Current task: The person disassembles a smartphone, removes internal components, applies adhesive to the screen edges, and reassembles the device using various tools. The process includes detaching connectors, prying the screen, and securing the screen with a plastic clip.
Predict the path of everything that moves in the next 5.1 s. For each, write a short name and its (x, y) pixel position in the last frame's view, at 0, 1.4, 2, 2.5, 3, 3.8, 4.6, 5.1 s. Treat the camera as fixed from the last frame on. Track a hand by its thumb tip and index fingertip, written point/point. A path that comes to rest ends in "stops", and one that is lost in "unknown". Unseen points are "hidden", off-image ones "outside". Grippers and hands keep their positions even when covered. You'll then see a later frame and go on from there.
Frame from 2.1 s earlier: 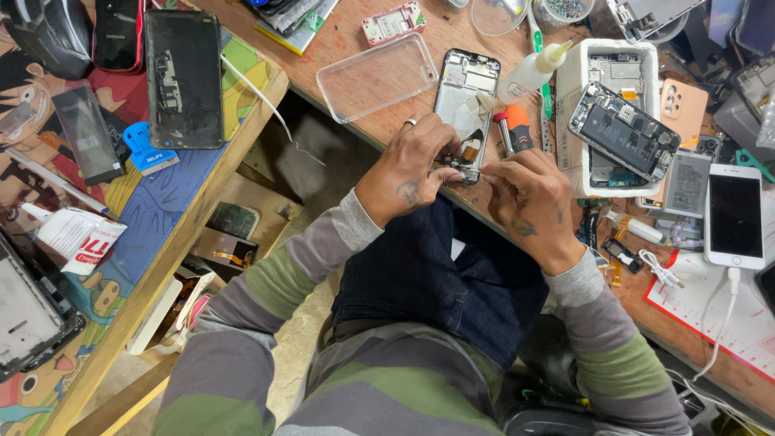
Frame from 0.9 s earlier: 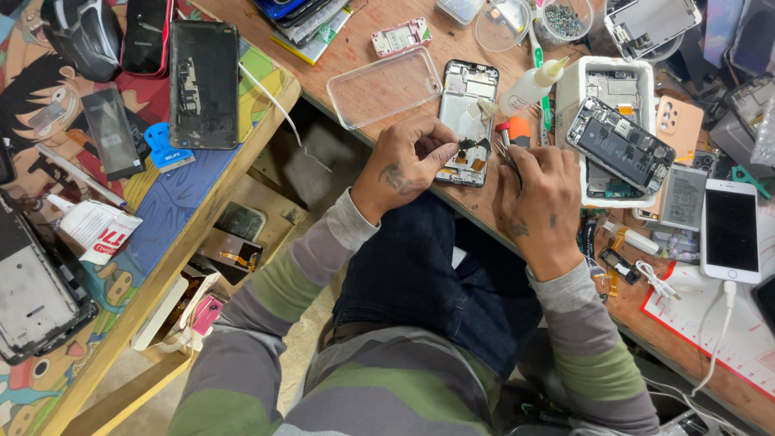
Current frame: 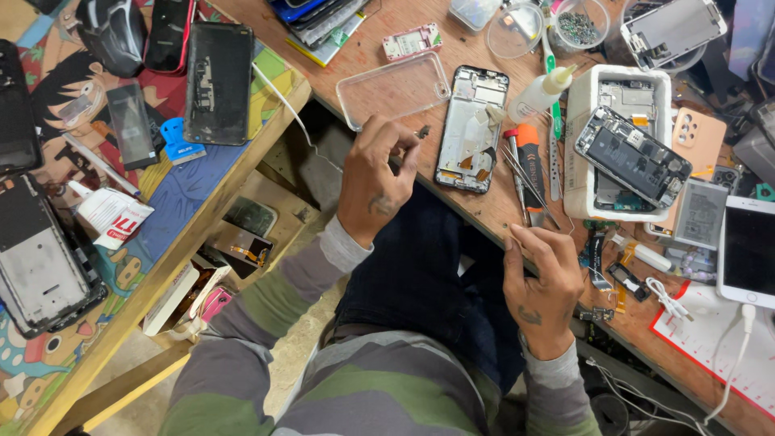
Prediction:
smartphone screen assembly with metal frame and orange flex cable: (472, 128) (474, 133) (473, 139) (477, 134) (458, 138) (477, 122) (489, 138) (492, 152)
left hand: (416, 144)/(411, 141) (445, 194)/(438, 174) (436, 186)/(438, 184) (432, 199)/(434, 193) (418, 203)/(417, 196) (450, 215)/(444, 179) (500, 203)/(475, 119) (467, 167)/(452, 124)
right hand: (509, 238)/(517, 224) (474, 210)/(488, 192) (467, 219)/(484, 200) (501, 196)/(519, 177) (508, 169)/(518, 169) (448, 223)/(473, 186) (500, 230)/(495, 201) (531, 217)/(483, 186)

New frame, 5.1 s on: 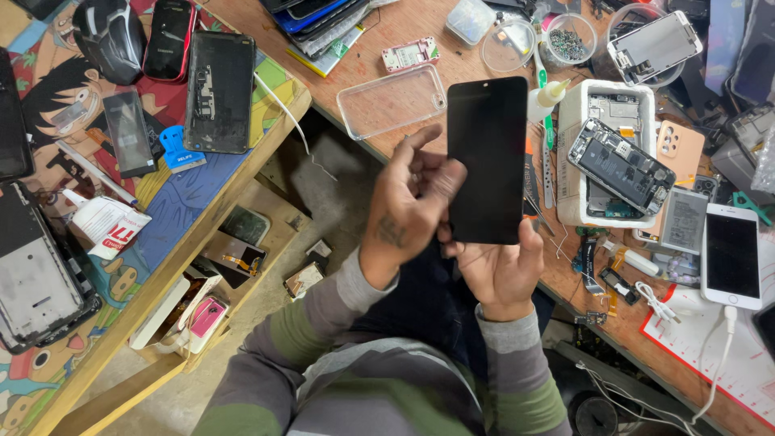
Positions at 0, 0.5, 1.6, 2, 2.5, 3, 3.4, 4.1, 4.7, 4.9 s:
smartphone screen assembly with metal frame and orange flex cable: (487, 160) (460, 171) (451, 208) (491, 180) (481, 189) (468, 199) (470, 203) (471, 194) (483, 198) (485, 202)
left hand: (464, 175)/(447, 132) (430, 160)/(432, 151) (432, 212)/(435, 202) (447, 240)/(455, 216) (484, 198)/(492, 186) (469, 170)/(468, 163) (466, 171)/(458, 154) (462, 194)/(454, 186) (428, 178)/(423, 169) (428, 161)/(425, 139)
right hand: (526, 223)/(478, 192) (512, 219)/(459, 207) (459, 269)/(441, 212) (538, 228)/(481, 199) (537, 231)/(484, 203) (528, 227)/(458, 206) (521, 227)/(455, 206) (519, 229)/(469, 199) (530, 237)/(474, 202) (527, 246)/(466, 204)

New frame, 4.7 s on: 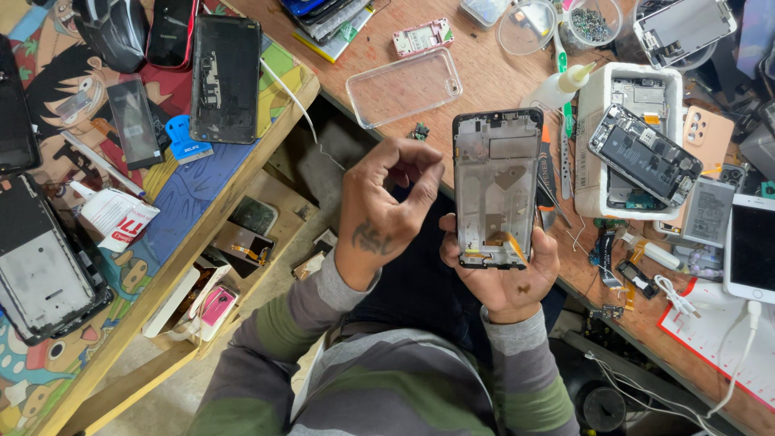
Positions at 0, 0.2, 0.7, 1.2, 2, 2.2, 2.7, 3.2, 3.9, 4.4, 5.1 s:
smartphone screen assembly with metal frame and orange flex cable: (496, 189) (498, 193) (495, 197) (491, 199) (496, 210) (495, 213) (491, 197) (494, 188) (490, 195) (491, 188) (519, 169)
left hand: (439, 169)/(434, 159) (440, 151)/(436, 127) (441, 174)/(457, 158) (429, 194)/(443, 168) (444, 176)/(448, 170) (445, 177)/(447, 166) (441, 161)/(442, 143) (442, 140)/(448, 141) (462, 123)/(465, 133) (478, 114)/(475, 124) (482, 234)/(460, 198)
right hand: (545, 230)/(486, 193) (541, 238)/(478, 194) (477, 245)/(535, 177) (490, 245)/(538, 180) (509, 248)/(547, 187) (509, 254)/(547, 186) (488, 252)/(596, 185) (519, 260)/(555, 195) (542, 235)/(531, 222) (519, 251)/(520, 217) (507, 240)/(518, 212)

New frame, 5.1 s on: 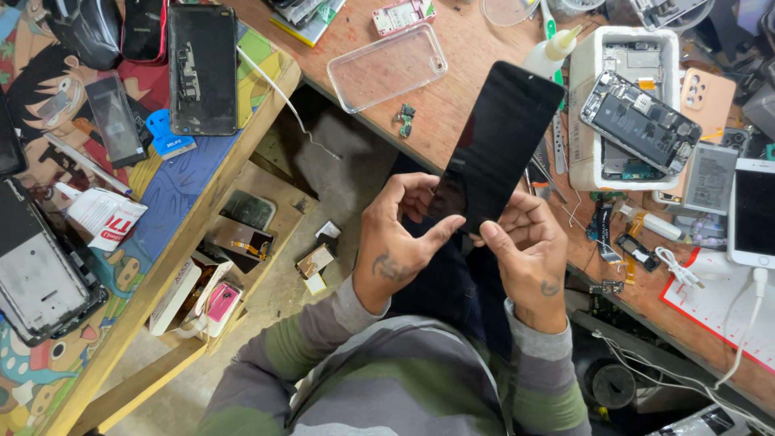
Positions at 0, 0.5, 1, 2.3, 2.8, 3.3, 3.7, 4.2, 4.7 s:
smartphone screen assembly with metal frame and orange flex cable: (496, 148) (502, 150) (495, 156) (342, 126) (320, 129) (313, 129) (313, 128) (312, 131) (317, 134)
metal tweezers: (545, 177) (545, 177) (545, 177) (545, 177) (502, 148) (485, 174) (437, 186) (491, 162) (468, 193)
left hand: (460, 217)/(436, 181) (452, 177)/(448, 186) (462, 183)/(446, 191) (388, 169)/(334, 118) (368, 173)/(313, 123) stops
right hand: (489, 222)/(500, 193) (501, 223)/(505, 192) (497, 226)/(498, 196) (535, 184)/(540, 169) (502, 179)/(506, 165) (494, 202)/(492, 187) (462, 215)/(458, 198) (490, 195)/(486, 177) (474, 205)/(467, 185)

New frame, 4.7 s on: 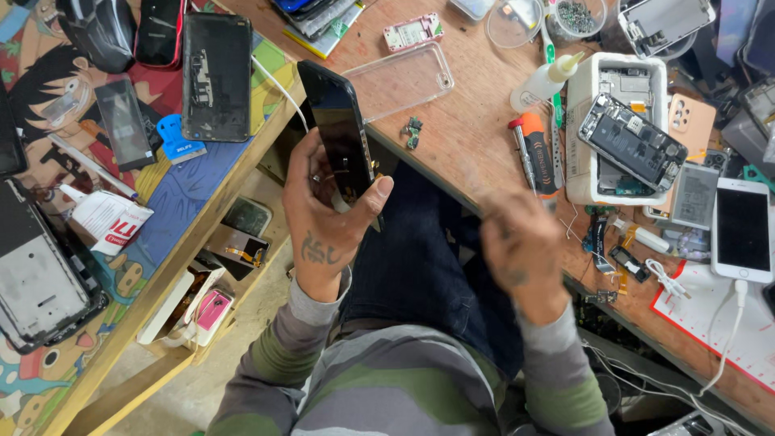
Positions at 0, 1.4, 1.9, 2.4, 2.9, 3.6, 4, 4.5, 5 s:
smartphone screen assembly with metal frame and orange flex cable: (339, 138) (376, 41) (321, 32) (422, 88) (471, 123) (476, 160) (490, 186) stops
small green circuit board: (412, 132) (412, 132) (413, 124) (468, 69) stops
metal tweezers: (484, 200) (489, 134) (496, 172) (480, 122) (520, 113) stops
orange and black opener pry tool: (539, 156) (539, 156) (539, 156) (541, 150) (542, 145) (668, 176) (641, 197) (649, 195) (647, 195)
left hand: (387, 180)/(333, 128) (414, 82)/(365, 16) (359, 86)/(307, 26) (448, 150)/(413, 80) (474, 175)/(439, 99) (463, 206)/(449, 127) (469, 229)/(470, 149) (470, 230)/(478, 148) (472, 225)/(480, 147)
right hand: (486, 212)/(479, 193) (477, 155)/(488, 129) (425, 129)/(432, 123) (494, 122)/(499, 113) (533, 179)/(552, 151) (601, 175)/(615, 180) (564, 193)/(601, 183) (560, 189)/(601, 180) (555, 187)/(595, 181)

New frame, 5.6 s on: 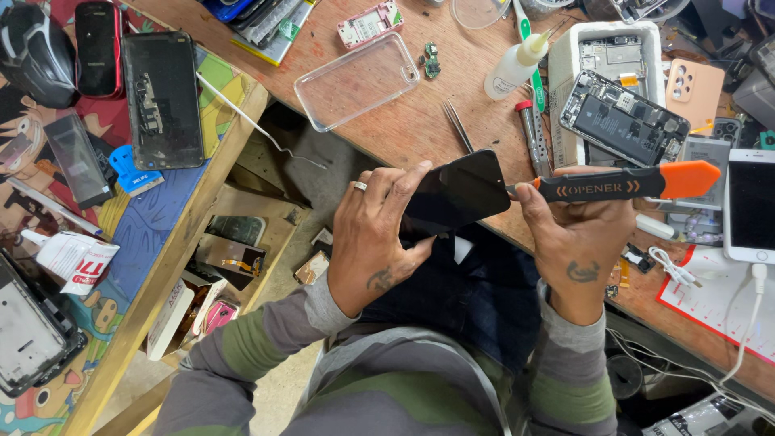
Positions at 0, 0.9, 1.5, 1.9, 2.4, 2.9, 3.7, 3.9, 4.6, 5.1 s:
smartphone screen assembly with metal frame and orange flex cable: (451, 196) (448, 185) (436, 183) (425, 192) (430, 205) (424, 186) (424, 148) (426, 147) (402, 141) (408, 140)
orange and black opener pry tool: (618, 185) (614, 213) (564, 185) (590, 195) (600, 211) (593, 218) (585, 223) (582, 223) (597, 242) (587, 250)
left hand: (432, 239)/(428, 163) (455, 239)/(424, 168) (436, 216)/(434, 167) (404, 215)/(447, 187) (385, 202)/(461, 192) (381, 181)/(456, 168) (378, 148)/(453, 129) (379, 147)/(455, 129) (367, 138)/(423, 117) (390, 139)/(421, 130)
right hand: (525, 189)/(558, 183) (529, 196)/(559, 190) (499, 215)/(558, 157) (509, 207)/(537, 181) (515, 213)/(536, 203) (525, 207)/(531, 203) (518, 212)/(532, 201) (517, 212)/(532, 202) (521, 225)/(549, 217) (511, 230)/(537, 222)

